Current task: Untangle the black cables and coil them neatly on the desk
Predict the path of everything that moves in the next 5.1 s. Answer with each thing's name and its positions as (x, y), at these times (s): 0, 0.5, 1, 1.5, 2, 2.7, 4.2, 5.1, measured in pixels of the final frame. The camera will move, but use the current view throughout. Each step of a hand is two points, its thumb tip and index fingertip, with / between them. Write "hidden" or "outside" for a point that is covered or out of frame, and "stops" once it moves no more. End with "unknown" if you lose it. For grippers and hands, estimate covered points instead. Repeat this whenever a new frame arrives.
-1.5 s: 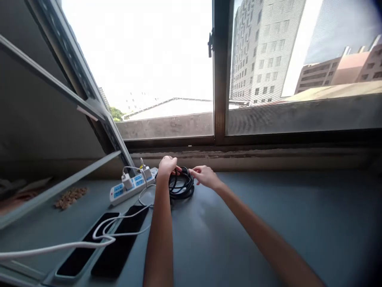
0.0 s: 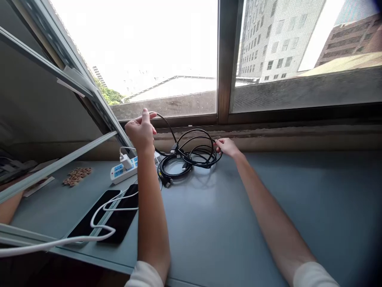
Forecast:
thick black HDMI cable: (188, 145) (193, 147) (185, 135) (192, 136) (193, 161) (190, 155) (197, 141) (193, 139)
left hand: (146, 109)/(158, 117) (179, 115)/(180, 115) unknown
right hand: (217, 140)/(214, 144) (180, 159)/(183, 161) (200, 120)/(198, 127) (209, 114)/(206, 124) (214, 148)/(212, 149) (200, 143)/(196, 142) (206, 114)/(215, 106) (194, 132)/(202, 135)

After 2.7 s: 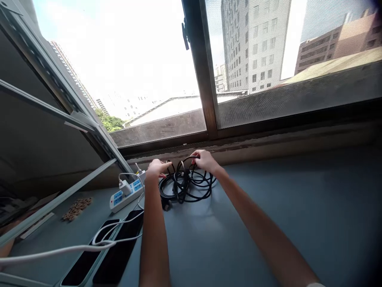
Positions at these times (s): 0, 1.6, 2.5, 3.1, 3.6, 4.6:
thick black HDMI cable: (186, 174) (191, 161) (187, 159) (187, 154) (177, 151) (184, 156)
left hand: (174, 163)/(168, 165) (181, 148)/(183, 150) (181, 157)/(183, 155) (170, 151)/(173, 146) (158, 141)/(159, 148) (165, 142)/(162, 158)
right hand: (195, 161)/(191, 160) (195, 135)/(203, 127) (187, 153)/(194, 154) (203, 132)/(207, 141) (194, 139)/(193, 142) (197, 127)/(196, 137)

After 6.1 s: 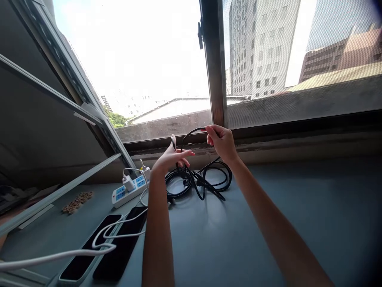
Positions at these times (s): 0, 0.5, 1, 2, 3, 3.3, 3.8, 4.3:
thick black HDMI cable: (196, 159) (193, 149) (204, 148) (231, 154) (222, 182) (219, 177) (239, 188) (269, 174)
left hand: (191, 150)/(171, 135) (199, 138)/(179, 122) (204, 133)/(185, 121) (147, 126)/(127, 109) (206, 152)/(199, 150) (194, 139)/(194, 146) (209, 128)/(212, 132) unknown
right hand: (206, 125)/(203, 135) (208, 135)/(208, 132) (204, 130)/(196, 141) (303, 105)/(292, 116) (230, 112)/(220, 113) (235, 115)/(227, 122) (206, 170)/(210, 175) (228, 133)/(225, 136)

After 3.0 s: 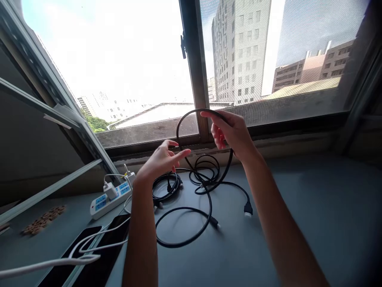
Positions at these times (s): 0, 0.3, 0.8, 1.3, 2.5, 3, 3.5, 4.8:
thick black HDMI cable: (204, 179) (202, 175) (219, 183) (246, 171) (249, 183) (255, 191) (250, 193) (210, 201)
thin black cable: (205, 171) (205, 171) (205, 171) (205, 171) (209, 170) (204, 164) (202, 165) (199, 180)
left hand: (190, 153)/(184, 152) (179, 141)/(179, 148) (192, 131)/(195, 134) unknown
right hand: (209, 116)/(201, 117) (212, 119)/(206, 125) (192, 171)/(196, 175) (211, 135)/(209, 138) (246, 117)/(245, 115) (245, 118)/(233, 128) (213, 129)/(212, 137) (255, 199)/(256, 205)

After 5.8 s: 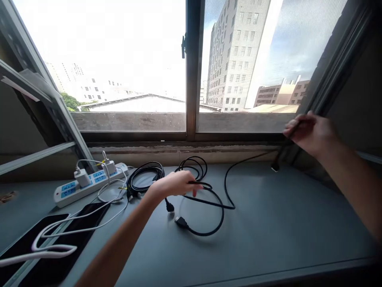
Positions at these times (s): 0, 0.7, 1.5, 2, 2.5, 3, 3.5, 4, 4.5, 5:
thick black HDMI cable: (218, 199) (216, 194) (224, 200) (213, 203) (229, 204) (240, 202) (244, 199) (241, 201) (240, 206) (237, 205)
thin black cable: (192, 170) (179, 154) (186, 149) (162, 157) (158, 179) (186, 170) (187, 170) (189, 167) (150, 140) (136, 184)
left hand: (204, 186)/(193, 196) (147, 130)/(152, 136) (143, 130)/(159, 130) (110, 130)/(134, 134) (154, 151)/(159, 146) (185, 148)/(181, 155) (196, 166)/(189, 175) (203, 167)/(199, 167) (173, 136)/(173, 136) (165, 187)/(157, 190)
right hand: (300, 113)/(303, 122) (263, 185)/(269, 196) (247, 191)/(248, 190) (202, 213)/(200, 219) (242, 210)/(239, 217) (258, 222)/(249, 226) (257, 220)/(247, 226) (250, 227)/(234, 204) (254, 230)/(245, 228) (249, 230)/(235, 217)

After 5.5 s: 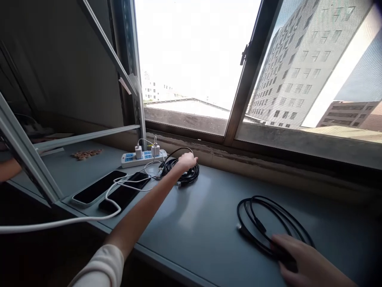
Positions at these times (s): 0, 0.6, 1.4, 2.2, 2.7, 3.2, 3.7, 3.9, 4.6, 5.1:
thick black HDMI cable: (273, 229) (276, 228) (276, 229) (276, 222) (274, 173) (246, 141) (255, 155) (244, 163) (238, 146) (227, 150)
thin black cable: (182, 165) (189, 164) (186, 162) (192, 164) stops
left hand: (198, 158)/(192, 159) (200, 159)/(197, 159) (194, 173)/(190, 170) (200, 174)/(190, 159) (258, 150)/(255, 165) (243, 111)/(245, 115) (258, 131)/(249, 128) (244, 129)/(240, 122) (232, 127)/(224, 119) (231, 120)/(228, 116)
right hand: (280, 262)/(264, 239) (282, 260)/(269, 252) (283, 261)/(268, 246) (276, 250)/(276, 252) (274, 158)/(281, 165) (274, 108)/(250, 126) (255, 121)/(244, 139) (266, 123)/(256, 135) (313, 123)/(318, 127) (245, 151)/(242, 159)

